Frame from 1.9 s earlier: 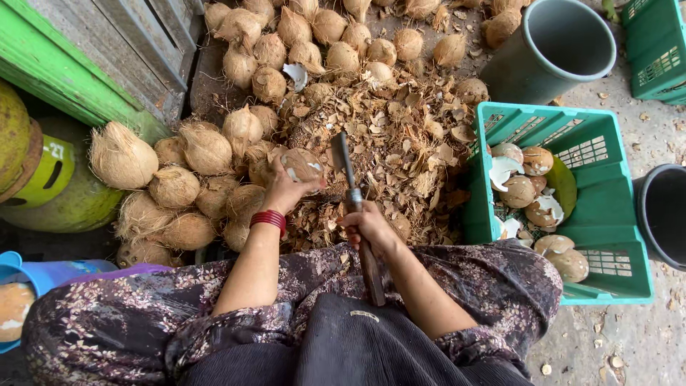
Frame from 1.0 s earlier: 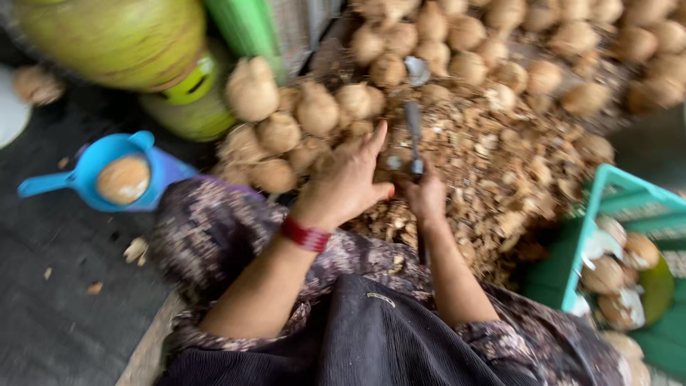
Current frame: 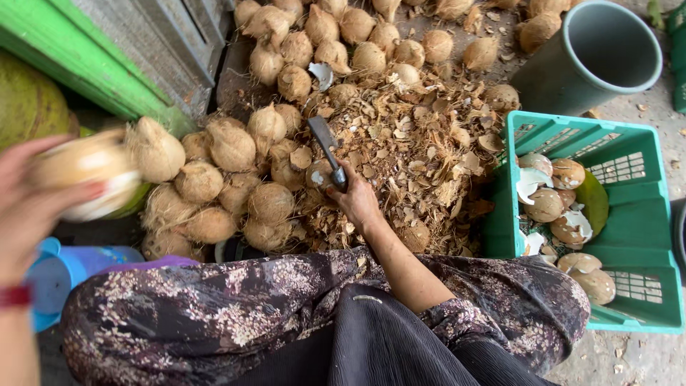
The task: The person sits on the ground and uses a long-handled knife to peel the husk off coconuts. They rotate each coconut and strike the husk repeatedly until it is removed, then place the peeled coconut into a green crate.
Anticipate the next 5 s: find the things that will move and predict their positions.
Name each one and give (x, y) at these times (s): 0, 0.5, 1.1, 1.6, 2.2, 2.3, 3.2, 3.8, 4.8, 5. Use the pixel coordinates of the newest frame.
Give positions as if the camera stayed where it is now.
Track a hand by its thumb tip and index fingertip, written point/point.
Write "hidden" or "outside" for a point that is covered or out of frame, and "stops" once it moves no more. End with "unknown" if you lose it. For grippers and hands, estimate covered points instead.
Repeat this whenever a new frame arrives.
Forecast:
long-handled cleaver: (339, 176) (356, 175) (400, 190) (386, 188) (394, 199) (395, 202) (384, 206) (375, 212) (378, 208) (368, 207)
cracked brown coconut with white patches: (320, 175) (335, 178) (321, 158) outside (49, 263) (50, 266) (66, 274) stops
small peeled tan coconut: (88, 177) (247, 173) (247, 173) (247, 173) (247, 173) (247, 173) (254, 174) (285, 160) (342, 184) (342, 185)
left hand: (105, 192)/(68, 142) (328, 208)/(335, 156) (330, 165)/(291, 151) (13, 236)/outside (74, 258)/(12, 240) (80, 259)/(18, 243) (261, 175)/(229, 161) (310, 170)/(273, 143) (356, 202)/(340, 161) (354, 203)/(342, 164)
right hand: (331, 192)/(336, 163) (344, 195)/(344, 173) (382, 206)/(380, 192) (372, 205)/(370, 190) (377, 217)/(378, 201) (379, 220)/(380, 204) (373, 222)/(371, 213) (364, 227)/(365, 226) (366, 225)/(374, 220) (362, 224)/(362, 215)

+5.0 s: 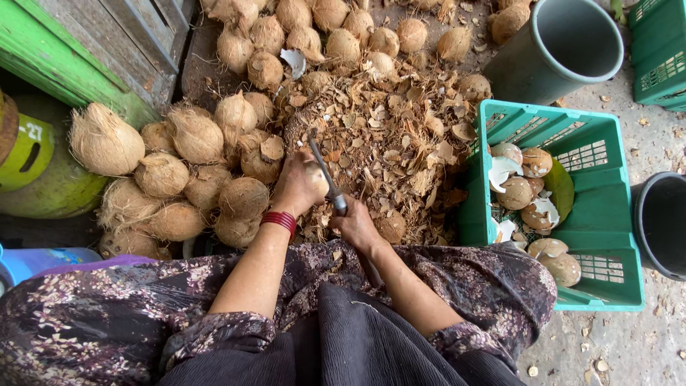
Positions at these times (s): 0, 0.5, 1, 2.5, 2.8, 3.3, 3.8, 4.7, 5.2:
small peeled tan coconut: (312, 180) (316, 178) (312, 181) (311, 177) (311, 175) (298, 177) (303, 181) (268, 163) (480, 178)
left hand: (324, 199)/(311, 158) (323, 198)/(313, 157) (324, 187)/(309, 155) (329, 184)/(304, 158) (327, 186)/(305, 158) (312, 186)/(287, 159) (319, 202)/(304, 156) (278, 153)/(257, 150) (498, 195)/(486, 172)
right hand: (332, 220)/(332, 211) (339, 219)/(340, 210) (334, 219)/(337, 214) (333, 223)/(335, 218) (334, 221)/(336, 217) (334, 229)/(341, 223) (332, 228)/(330, 220) (332, 233)/(337, 227) (341, 230)/(343, 223)

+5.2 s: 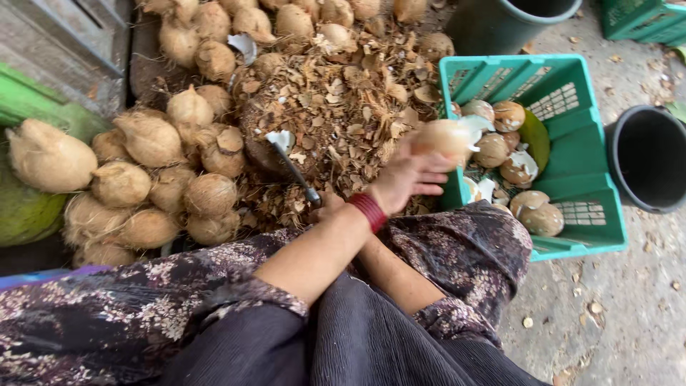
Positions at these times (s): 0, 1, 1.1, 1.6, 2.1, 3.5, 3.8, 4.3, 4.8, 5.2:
long-handled cleaver: (312, 195) (324, 185) (325, 187) (302, 185) (307, 187) (302, 182) (302, 185) (305, 185) (306, 195) (303, 191)
small peeled tan coconut: (442, 143) (514, 142) stops
small broken coconut piece: (280, 140) (277, 134) (273, 134) (272, 156) (274, 166) (279, 161) (281, 162) (284, 170) (265, 158) (271, 159)
left hand: (445, 157)/(437, 135) (264, 143)/(269, 132) (267, 143)/(267, 135) (271, 164)/(273, 166) (277, 167)/(279, 168) (281, 162)/(277, 170) (280, 162)/(279, 171) (279, 166)/(280, 179) (267, 163)/(270, 164) (284, 165)/(274, 159)
right hand: (311, 218)/(312, 211) (315, 206)/(319, 205) (314, 206)/(318, 206) (295, 205)/(299, 200) (298, 207)/(304, 203) (298, 209)/(302, 201) (298, 210)/(302, 201) (299, 210)/(301, 203) (304, 220)/(308, 211) (299, 215)/(303, 205)

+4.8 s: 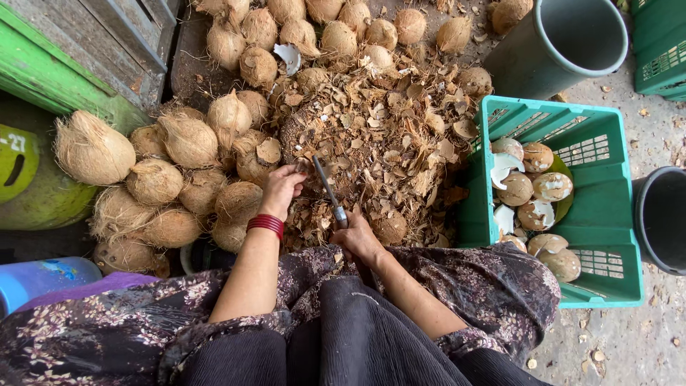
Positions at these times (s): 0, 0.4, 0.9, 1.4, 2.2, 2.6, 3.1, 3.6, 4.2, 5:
long-handled cleaver: (340, 214) (338, 210) (336, 210) (340, 210) (345, 204) (341, 208) (346, 203) (353, 200) (356, 202) (342, 205)
small broken coconut piece: (301, 170) (308, 173) (303, 176) (308, 180) (297, 171) (319, 182) (320, 179) (322, 181) (322, 177) (317, 182)
left hand: (302, 176)/(305, 176) (321, 180)/(311, 173) (312, 182)/(306, 176) (314, 180)/(313, 177) (296, 169)/(301, 170) (309, 174)/(309, 173) (319, 178)/(319, 177) stops
right hand: (333, 239)/(340, 231) (331, 233)/(337, 225) (328, 234)/(332, 225) (330, 235)/(336, 227) (336, 228)/(342, 223) (334, 230)/(337, 224) (333, 225)/(341, 219) (339, 222)/(346, 218) (345, 226)/(350, 221) (333, 227)/(339, 220)

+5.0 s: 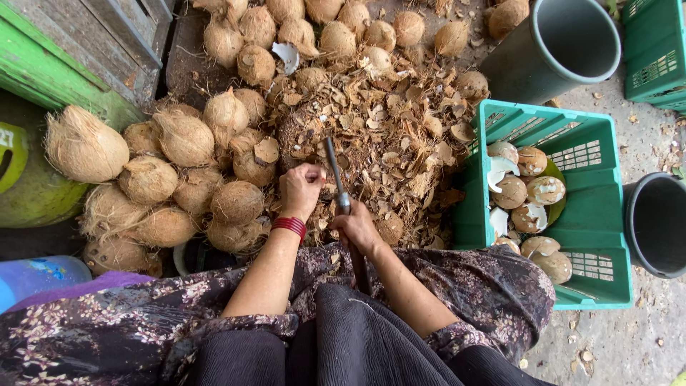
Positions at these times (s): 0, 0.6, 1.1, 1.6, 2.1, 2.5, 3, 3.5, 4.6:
long-handled cleaver: (343, 200) (339, 203) (336, 197) (342, 197) (336, 201) (342, 193) (345, 194) (360, 188) (340, 188)
small broken coconut piece: (317, 176) (319, 175) (314, 169) (320, 168) (316, 175) (286, 147) hidden hidden hidden
large pale fibrous coconut: (86, 145) (86, 145) (86, 145) (86, 145) (86, 145) (86, 145) (86, 145) (86, 145) (69, 131)
left hand: (322, 173)/(321, 168) (321, 173)/(319, 168) (317, 174)/(316, 168) (321, 172)/(318, 167) (318, 172)/(316, 168) (279, 148)/(279, 137) (410, 192)/(394, 148) (302, 183)/(297, 165) (118, 145)/(30, 132)
right hand: (333, 222)/(339, 215) (332, 223)/(337, 217) (332, 224)/(334, 217) (333, 219)/(339, 211) (328, 222)/(331, 217) (332, 217)/(334, 216) (337, 213)/(339, 214) (347, 209)/(349, 207) (346, 210)/(353, 204)

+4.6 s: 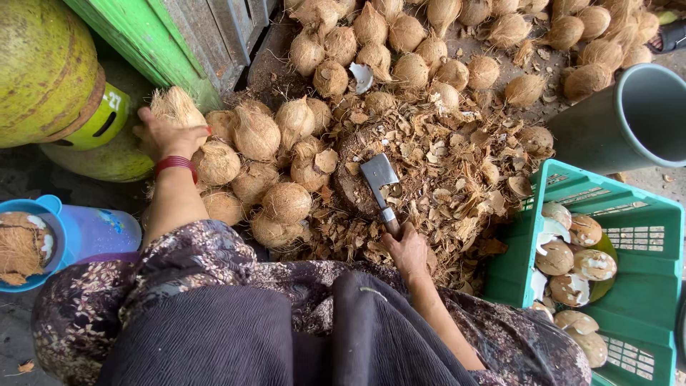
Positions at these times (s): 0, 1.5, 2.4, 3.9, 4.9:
long-handled cleaver: (388, 216) (457, 247) (406, 250) (391, 248) (419, 236)
large pale fibrous coconut: (176, 116) (366, 186) (380, 192) (358, 198) (369, 174)
left hand: (206, 134)/(143, 109) (376, 214)/(361, 159) (383, 222)/(381, 168) (362, 216)/(364, 175) (370, 183)/(343, 150)
right hand: (389, 238)/(397, 234) (425, 264)/(436, 261) (384, 267)/(387, 261) (373, 270)/(379, 270) (410, 266)/(408, 247)

